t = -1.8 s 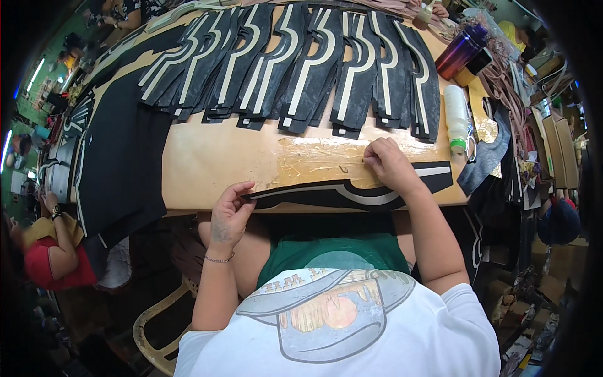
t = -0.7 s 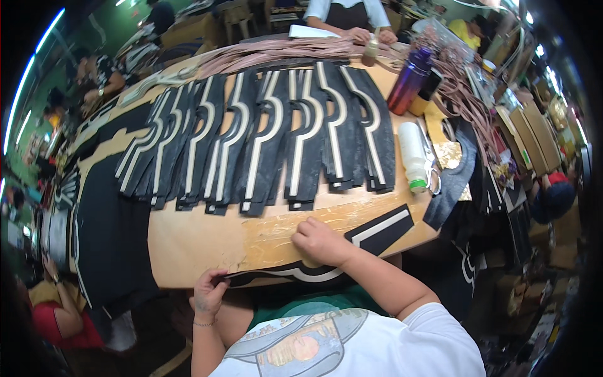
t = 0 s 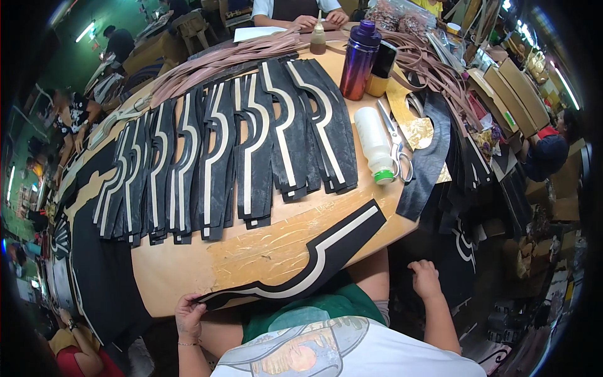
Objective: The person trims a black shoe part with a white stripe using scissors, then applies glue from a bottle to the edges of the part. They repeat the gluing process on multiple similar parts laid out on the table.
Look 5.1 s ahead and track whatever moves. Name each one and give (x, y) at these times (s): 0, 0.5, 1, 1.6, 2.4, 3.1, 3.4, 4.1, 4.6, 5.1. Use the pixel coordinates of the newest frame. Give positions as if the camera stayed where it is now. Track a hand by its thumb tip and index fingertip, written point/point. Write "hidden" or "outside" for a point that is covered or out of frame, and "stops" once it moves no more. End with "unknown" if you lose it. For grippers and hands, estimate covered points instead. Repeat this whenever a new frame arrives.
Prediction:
black shoe part with white stripe: (297, 284) (292, 288) (298, 273) (300, 269) (294, 272) (294, 272) (280, 275) (272, 276) (289, 272) (289, 272)
white glue bottle with green cap: (374, 143) (374, 143) (374, 143) (374, 143) (417, 121) (277, 285) (196, 262) (220, 258) (258, 225) (248, 236)
left hand: (204, 305)/(198, 295) (203, 301)/(200, 292) (196, 292)/(191, 280) (210, 278)/(200, 262) (193, 278)/(185, 268) (206, 266)/(186, 243) (214, 269)/(188, 236) (215, 269)/(188, 236) (211, 272)/(185, 238) (211, 273)/(186, 238)
right hand: (412, 272)/(415, 269) (391, 272)/(391, 259) (379, 215)/(389, 209) (397, 198)/(410, 184) (423, 128)/(411, 97) (283, 304)/(285, 206) (206, 287)/(193, 250) (222, 280)/(217, 255) (253, 258)/(257, 203) (245, 271)/(248, 213)

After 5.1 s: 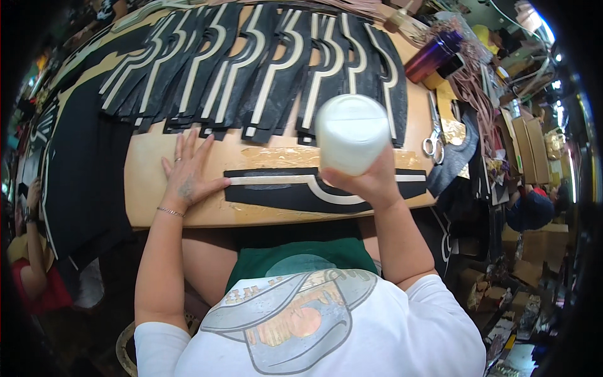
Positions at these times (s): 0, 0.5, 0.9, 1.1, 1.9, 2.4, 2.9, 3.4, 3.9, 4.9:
black shoe part with white stripe: (339, 200) (306, 203) (315, 204) (321, 204) (320, 200) (331, 202) (329, 205) (327, 209) (340, 203) (347, 201)
white glue bottle with green cap: (352, 137) (266, 145) (292, 158) (297, 151) (307, 149) (335, 138) (340, 139) (341, 171) (395, 183) (407, 172)
right hand: (325, 175)/(349, 117) (255, 180)/(258, 136) (274, 187)/(278, 151) (280, 181)/(285, 144) (281, 174)/(295, 134) (316, 165)/(331, 134) (315, 165)/(333, 128) (319, 199)/(331, 163) (375, 196)/(386, 171) (383, 189)/(405, 151)

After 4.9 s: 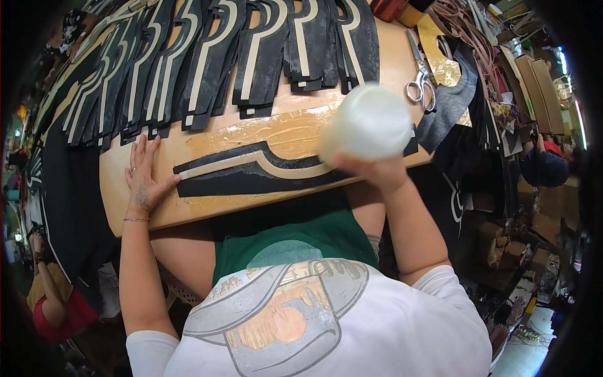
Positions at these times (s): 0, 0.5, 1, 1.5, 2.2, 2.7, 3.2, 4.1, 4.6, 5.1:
white glue bottle with green cap: (366, 126) (438, 113) (421, 105) (385, 117) (450, 141) (426, 158) (449, 148) (427, 143) (386, 160) (347, 197)
right hand: (336, 154)/(361, 99) (407, 123)/(421, 97) (384, 121)/(406, 88) (363, 131)/(392, 91) (419, 144)/(436, 129) (402, 161)/(434, 137) (428, 150)/(449, 121) (390, 152)/(408, 132) (350, 181)/(374, 136) (320, 212)/(341, 164)

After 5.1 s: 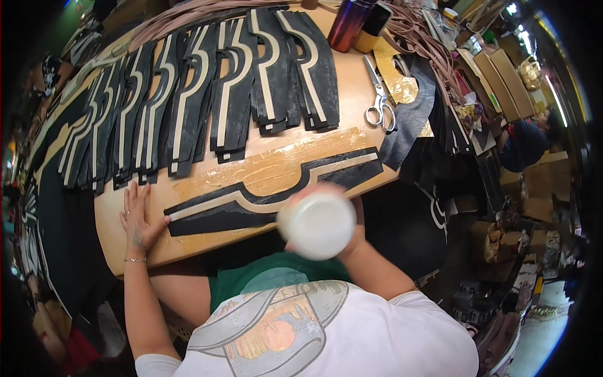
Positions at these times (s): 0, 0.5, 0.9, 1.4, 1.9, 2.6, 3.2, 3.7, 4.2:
black shoe part with white stripe: (273, 209) (281, 206) (298, 198) (286, 206) (275, 206) (251, 205) (271, 211) stops
white glue bottle with green cap: (317, 222) (363, 187) (247, 217) (215, 205) (309, 210) (274, 210) (215, 200) (215, 202) (244, 193)
left hand: (170, 218)/(148, 185) (172, 217)/(150, 184) (174, 217)/(151, 185) (174, 213)/(153, 184) (178, 208)/(173, 206) (177, 206)/(173, 195) (133, 209)/(121, 197) stops
right hand: (295, 238)/(307, 194) (336, 212)/(350, 169) (239, 243)/(228, 207) (216, 241)/(207, 188) (296, 237)/(305, 176) (266, 238)/(266, 176) (211, 232)/(198, 189) (211, 231)/(201, 170) (238, 219)/(232, 159)

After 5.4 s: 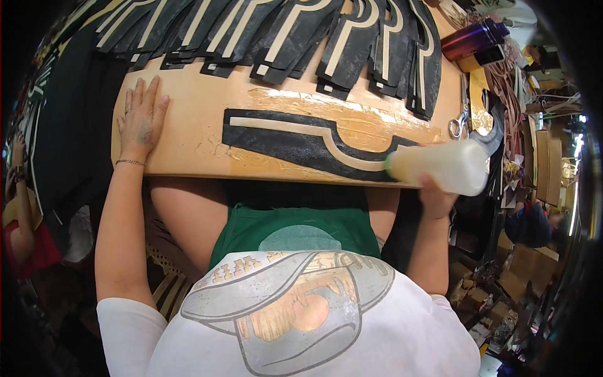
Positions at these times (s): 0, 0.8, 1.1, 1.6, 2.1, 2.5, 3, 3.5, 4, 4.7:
black shoe part with white stripe: (366, 166) (366, 166) (366, 166) (366, 166) (366, 166) (369, 167) (381, 171) (467, 150) (405, 177) (332, 38)
white glue bottle with green cap: (439, 167) (447, 144) (415, 168) (297, 73) (478, 126) (449, 93) (463, 108) stops
left hand: (166, 98)/(155, 78) (154, 98)/(150, 79) (158, 98)/(151, 79) (161, 94)/(155, 81) (240, 93)/(224, 104) (249, 85)/(234, 94) (279, 114)/(286, 83) (498, 78)/(481, 11) (213, 133)/(208, 50) (202, 37)/(202, 24)
right hand: (418, 176)/(436, 144) (421, 154)/(446, 132) (381, 179)/(407, 138) (267, 114)/(288, 54) (466, 134)/(487, 119) (442, 98)/(462, 87) (423, 176)/(437, 142) (383, 222)/(350, 163) (490, 226)/(455, 150) (434, 47)/(401, 21)

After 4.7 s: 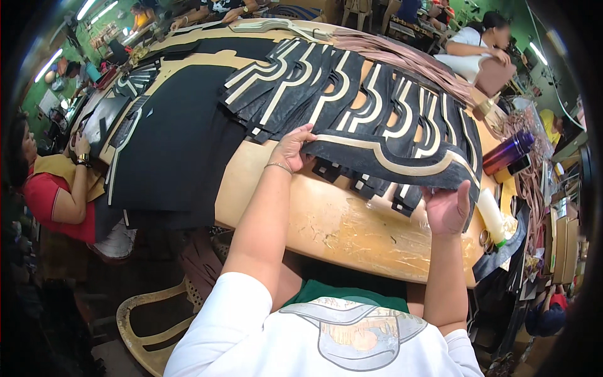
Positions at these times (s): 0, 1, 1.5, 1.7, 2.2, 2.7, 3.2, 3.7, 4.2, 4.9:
black shoe part with white stripe: (410, 172) (429, 112) (385, 95) (376, 102) (383, 112) stops
black shoe part with white stripe: (521, 229) (521, 229) (521, 229) (521, 229) (521, 229) (521, 229) (516, 248) (531, 236) (387, 266) (420, 280)
left hand: (316, 141)/(313, 125) (354, 137)/(349, 127) (348, 146)/(340, 130) (340, 153)/(330, 135) (321, 145)/(312, 134) (322, 176)/(313, 151) (360, 206)/(354, 180) (331, 189)/(353, 186) (324, 204)/(328, 187) (325, 305)/(354, 291)
right hand: (472, 185)/(455, 162) (472, 83)/(440, 74) (407, 56)/(390, 60) (393, 71)/(385, 79) (448, 148)/(458, 134) (517, 264)/(520, 268) (515, 248)/(518, 254) (485, 263)/(496, 249) (387, 274)/(380, 259) (400, 283)/(404, 248)

